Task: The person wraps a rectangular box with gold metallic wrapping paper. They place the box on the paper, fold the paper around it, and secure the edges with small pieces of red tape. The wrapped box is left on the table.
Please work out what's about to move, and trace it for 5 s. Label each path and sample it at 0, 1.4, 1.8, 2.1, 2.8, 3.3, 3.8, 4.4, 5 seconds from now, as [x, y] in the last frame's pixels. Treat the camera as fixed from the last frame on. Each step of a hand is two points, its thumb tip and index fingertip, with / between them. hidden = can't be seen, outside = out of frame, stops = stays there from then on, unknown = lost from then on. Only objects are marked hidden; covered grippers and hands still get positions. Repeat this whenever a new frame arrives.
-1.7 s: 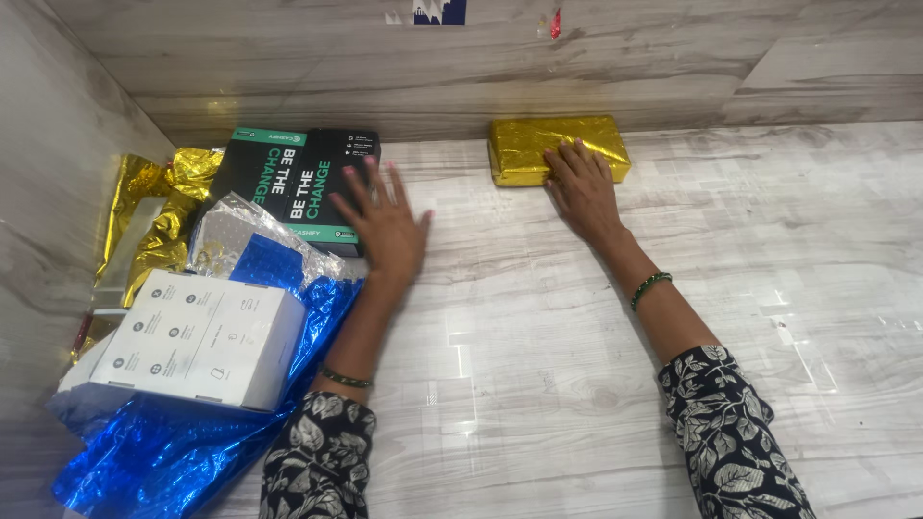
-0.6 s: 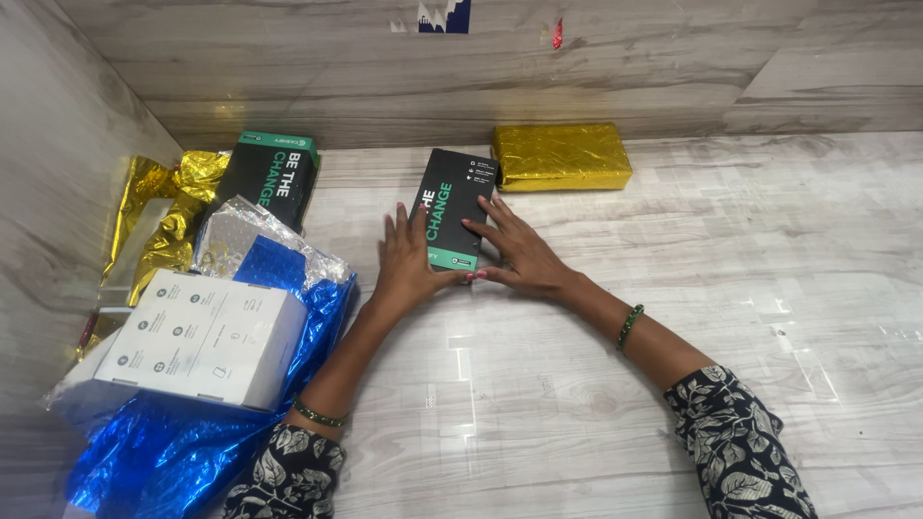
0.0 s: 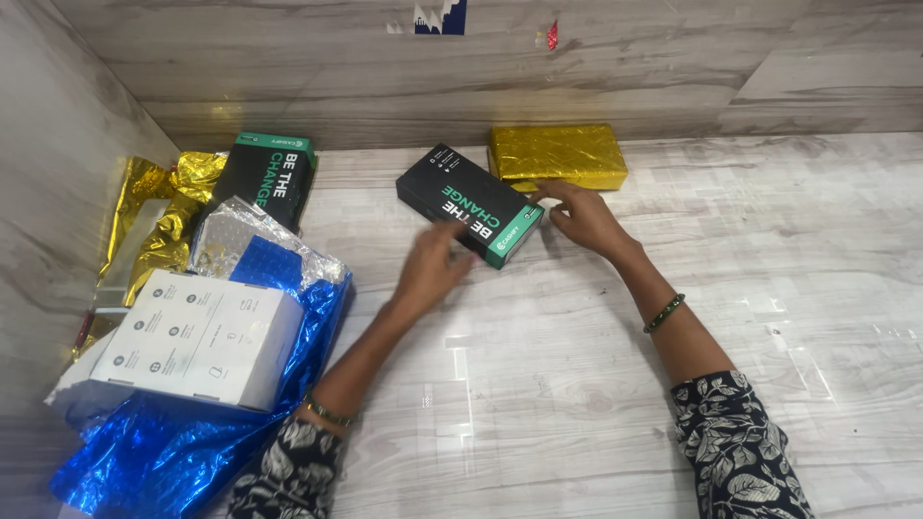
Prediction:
black and green printed box: [470, 205] [499, 222] [496, 222] [496, 222] [496, 222] [494, 223] hidden hidden hidden
gold and silver foil wrapping sheet: [176, 216] [176, 216] [176, 216] [186, 184] [167, 148] [393, 110] [488, 251] [479, 267] [542, 221]
left hand: [473, 260]/[463, 226] [448, 265]/[431, 224] [251, 192]/[218, 167] [185, 213]/[185, 205] [115, 43]/[102, 37] [430, 211]/[450, 195] [474, 247]/[459, 205] [484, 235]/[473, 197] [473, 316]/[482, 309]
right hand: [552, 213]/[530, 194] [485, 263]/[471, 229] [486, 263]/[472, 230] [484, 261]/[470, 228] [484, 262]/[468, 228] [515, 231]/[506, 198] [582, 172]/[564, 173] [556, 205]/[560, 197] [641, 156]/[647, 157]

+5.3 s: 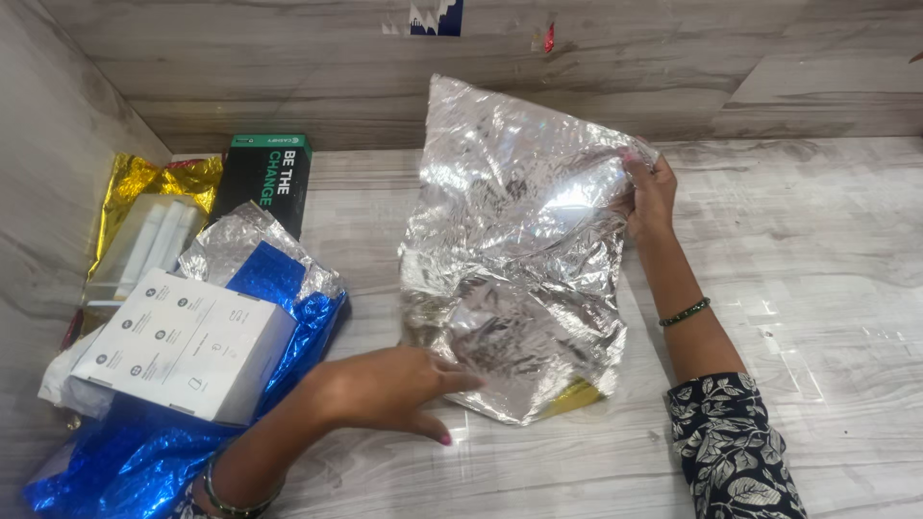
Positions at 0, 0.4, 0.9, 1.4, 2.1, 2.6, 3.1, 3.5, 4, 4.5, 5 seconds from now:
black and green printed box: hidden hidden hidden [542, 206] [534, 212] [529, 215] [543, 201] [555, 189] [569, 175] [586, 140] [555, 164]
gold and silver foil wrapping sheet: [522, 252] [510, 284] [478, 283] [451, 280] [431, 259] [414, 268] [427, 255] [429, 256] [434, 262] [469, 296] [455, 307]
left hand: [442, 435]/[468, 376] [461, 331]/[524, 295] [486, 203]/[477, 121] [356, 161]/[350, 149] [452, 266]/[446, 216] [438, 280]/[410, 209] [477, 277]/[463, 211] [472, 277]/[462, 210] [484, 275]/[443, 204] [496, 322]/[505, 250] [463, 251]/[437, 210]
right hand: [625, 160]/[631, 145] [573, 175]/[578, 140] [574, 170]/[580, 139] [551, 176]/[547, 149] [552, 217]/[567, 241] [549, 220]/[544, 200] [543, 232]/[551, 237] [550, 203]/[537, 204] [623, 160]/[606, 169] [661, 136]/[621, 129] [625, 150]/[595, 149]

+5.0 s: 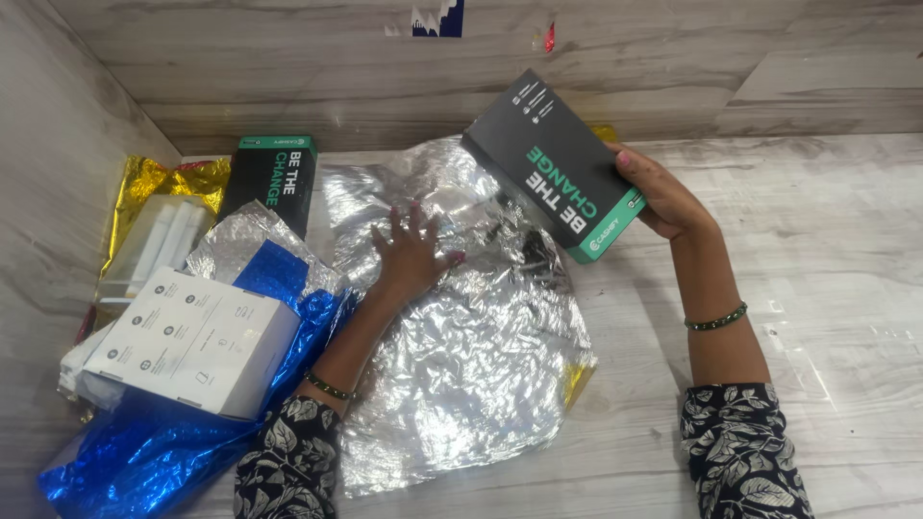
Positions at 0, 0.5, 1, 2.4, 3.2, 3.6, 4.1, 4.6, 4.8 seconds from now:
black and green printed box: [554, 166] [538, 196] [541, 203] [482, 262] stops
gold and silver foil wrapping sheet: [454, 310] [495, 302] [491, 304] [483, 305] [483, 315] [483, 315] [486, 306] stops
left hand: [462, 253]/[436, 213] [466, 221]/[442, 182] [428, 212]/[419, 205] [400, 236]/[409, 211] [390, 218]/[389, 189] [396, 225]/[379, 190] [409, 176]/[362, 150] [418, 167]/[397, 156] [404, 155]/[401, 157]
right hand: [622, 152]/[594, 150] [598, 176]/[573, 169] [593, 184]/[571, 176] [502, 306]/[489, 223] [533, 229]/[534, 185] [570, 220]/[590, 202] [574, 187]/[606, 150] [581, 177]/[581, 166] [587, 169]/[588, 165]

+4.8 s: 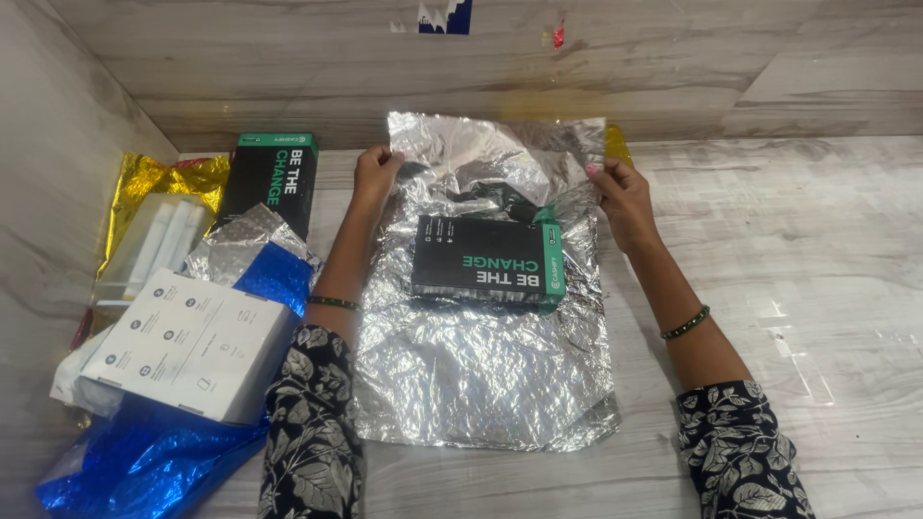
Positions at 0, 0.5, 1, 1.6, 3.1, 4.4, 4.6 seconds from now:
gold and silver foil wrapping sheet: [487, 308] [482, 320] [488, 334] [484, 339] [487, 325] [487, 310] [488, 309]
left hand: [404, 155]/[401, 157] [393, 185]/[397, 170] [382, 285]/[402, 288] [445, 310]/[447, 267] [429, 297]/[431, 288] [453, 283]/[442, 249] [472, 298]/[462, 244]
right hand: [592, 172]/[593, 169] [625, 190]/[627, 180] [615, 299]/[596, 299] [600, 250]/[590, 204] [623, 252]/[627, 236] [504, 303]/[492, 265] [536, 274]/[538, 232]

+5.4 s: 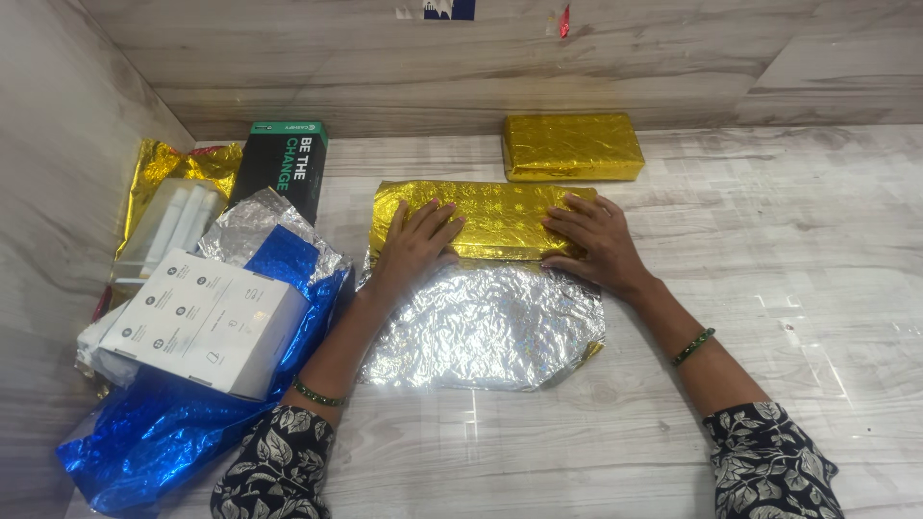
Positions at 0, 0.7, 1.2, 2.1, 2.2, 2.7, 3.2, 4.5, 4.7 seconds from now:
gold and silver foil wrapping sheet: [485, 271] [483, 270] [480, 267] [482, 269] [483, 270] [484, 269] [484, 243] [479, 212] [477, 207]
left hand: [460, 259]/[461, 221] [446, 261]/[453, 214] [382, 205]/[353, 177] [450, 257]/[455, 218] [448, 260]/[453, 221] [450, 258]/[454, 219] [446, 257]/[454, 217] [374, 189]/[365, 179] [375, 169]/[362, 158]
right hand: [544, 269]/[546, 223] [539, 265]/[529, 232] [536, 265]/[528, 232] [538, 267]/[530, 233] [537, 267]/[529, 232] [519, 414]/[527, 374] [528, 252]/[531, 249] [506, 171]/[511, 164] [506, 172]/[511, 161]

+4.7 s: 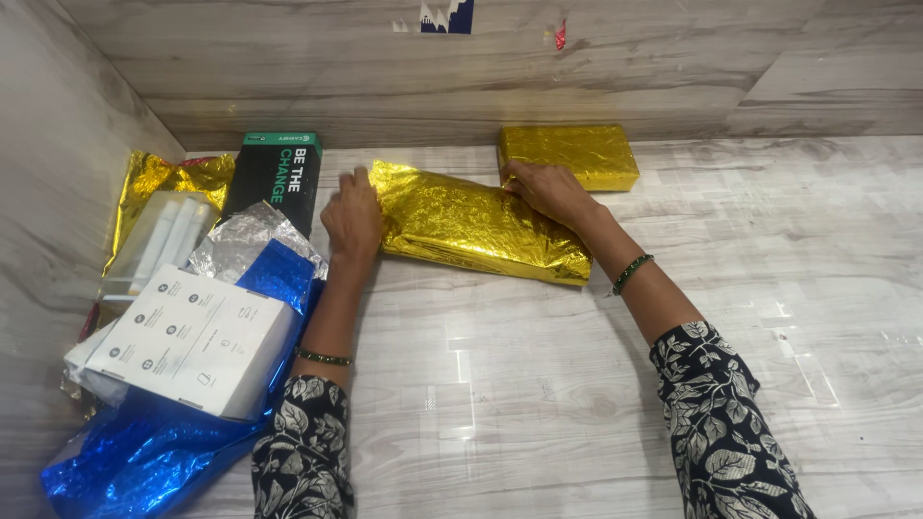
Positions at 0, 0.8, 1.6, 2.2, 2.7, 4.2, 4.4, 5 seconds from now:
gold and silver foil wrapping sheet: [476, 222] [477, 223] [475, 224] [480, 229] [481, 229] [481, 221] [484, 230] [494, 247]
left hand: [375, 186]/[362, 175] [496, 221]/[486, 191] [384, 167]/[374, 162] [492, 207]/[475, 190] [492, 205]/[475, 188] [484, 217]/[459, 186] [485, 233]/[464, 197] [499, 252]/[480, 201]
right hand: [505, 188]/[510, 177] [574, 156]/[578, 147] [509, 205]/[534, 204] [531, 206]/[550, 230] [584, 209]/[598, 202] [511, 227]/[484, 210] [516, 242]/[494, 224] [521, 282]/[518, 218]

